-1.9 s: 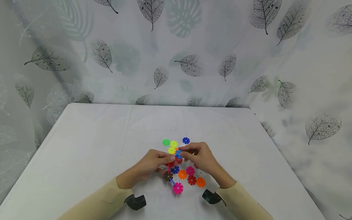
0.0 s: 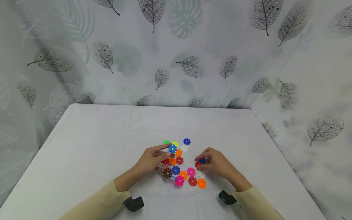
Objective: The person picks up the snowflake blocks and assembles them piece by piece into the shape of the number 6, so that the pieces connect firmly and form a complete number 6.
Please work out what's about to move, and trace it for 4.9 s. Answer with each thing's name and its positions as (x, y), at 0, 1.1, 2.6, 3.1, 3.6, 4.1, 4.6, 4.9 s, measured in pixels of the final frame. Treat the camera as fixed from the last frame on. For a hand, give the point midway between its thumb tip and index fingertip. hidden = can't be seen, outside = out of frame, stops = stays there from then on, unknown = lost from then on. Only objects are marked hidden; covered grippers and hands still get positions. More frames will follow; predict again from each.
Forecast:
multicolored snowflake block chain: (167, 174) (170, 175) (170, 178) (170, 179) (167, 182) (169, 185) stops
light blue snowflake block: (173, 149) (175, 150) (177, 153) (177, 154) (175, 158) (174, 159) stops
red snowflake block: (198, 164) (195, 160) (184, 152) (184, 154) (181, 158) hidden hidden hidden
left hand: (173, 150) (175, 151) (177, 153) (178, 155) (175, 158) stops
right hand: (197, 164) (196, 160) (185, 153) (184, 154) (184, 158) (185, 157) (197, 151) (194, 162)

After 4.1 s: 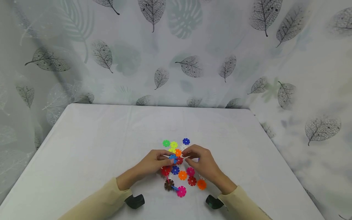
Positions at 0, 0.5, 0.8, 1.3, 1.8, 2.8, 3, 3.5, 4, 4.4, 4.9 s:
pink snowflake block: (190, 172) (190, 172) (190, 172) (190, 172) (189, 169) (187, 157) stops
right hand: (185, 157) (196, 151) (194, 162) (192, 171) (191, 168) (188, 156) stops

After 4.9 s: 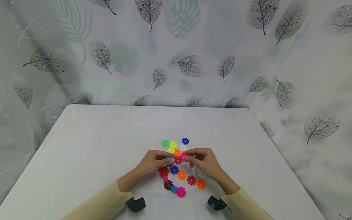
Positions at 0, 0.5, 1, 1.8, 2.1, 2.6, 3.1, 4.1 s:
multicolored snowflake block chain: (168, 185) (169, 186) (168, 185) (169, 186) (171, 185) (171, 185) (170, 185) (177, 188)
light blue snowflake block: (171, 157) (171, 158) (168, 164) (164, 162) (163, 162) (164, 163) (164, 163) (168, 164)
pink snowflake block: (184, 157) (183, 158) (180, 157) (174, 152) (172, 151) (173, 152) (174, 152) (177, 153)
orange snowflake block: (201, 184) (201, 184) (201, 184) (201, 184) (201, 184) (200, 182) (200, 174) (185, 153)
left hand: (176, 159) (177, 162) (177, 158) (173, 152) (171, 151) (172, 152) (174, 152) (175, 153)
right hand: (186, 157) (185, 157) (184, 156) (195, 163) (201, 179) (201, 181) (201, 173) (186, 157)

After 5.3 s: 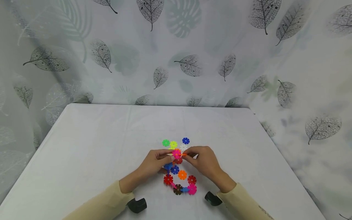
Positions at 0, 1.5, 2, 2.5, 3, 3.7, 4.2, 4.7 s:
light blue snowflake block: (168, 167) (166, 167) (166, 167) (167, 168) (167, 169) (166, 170) (164, 171) (164, 174)
white snowflake block: (203, 172) (203, 172) (202, 170) (190, 162) (189, 156) (187, 156) (185, 157) (183, 157)
right hand: (184, 157) (205, 170) (203, 170) (191, 161) (190, 154) (186, 153) (184, 155) (183, 153)

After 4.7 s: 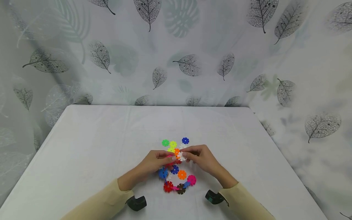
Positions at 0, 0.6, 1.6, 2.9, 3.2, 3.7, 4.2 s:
multicolored snowflake block chain: (181, 189) (181, 188) (182, 187) (188, 187) (190, 186) stops
light blue snowflake block: (163, 174) (162, 173) (162, 173) (167, 179) (169, 180) stops
white snowflake block: (181, 156) (175, 152) (174, 152) (176, 154) stops
dark blue snowflake block: (201, 159) (201, 159) (200, 159) (184, 153) stops
right hand: (182, 153) (192, 141) (203, 158) (187, 155) stops

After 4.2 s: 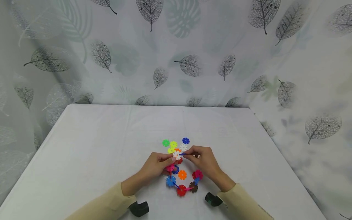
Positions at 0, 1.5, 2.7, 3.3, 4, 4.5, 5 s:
light blue snowflake block: (171, 182) (173, 189) (170, 190) (171, 189) (171, 189) (171, 189) (173, 191)
pink snowflake block: (171, 167) (166, 176) (164, 177) stops
white snowflake block: (178, 155) (171, 161) (167, 162) (166, 161) (166, 161) stops
dark blue snowflake block: (183, 154) hidden (175, 159) hidden hidden hidden hidden
white snowflake block: (183, 147) (183, 147) (185, 150) (182, 152) (179, 156) (178, 156) (177, 158)
left hand: (177, 157) (174, 164) stops
right hand: (185, 156) (194, 137) (187, 150) (185, 151) (181, 153) (181, 155) (179, 157)

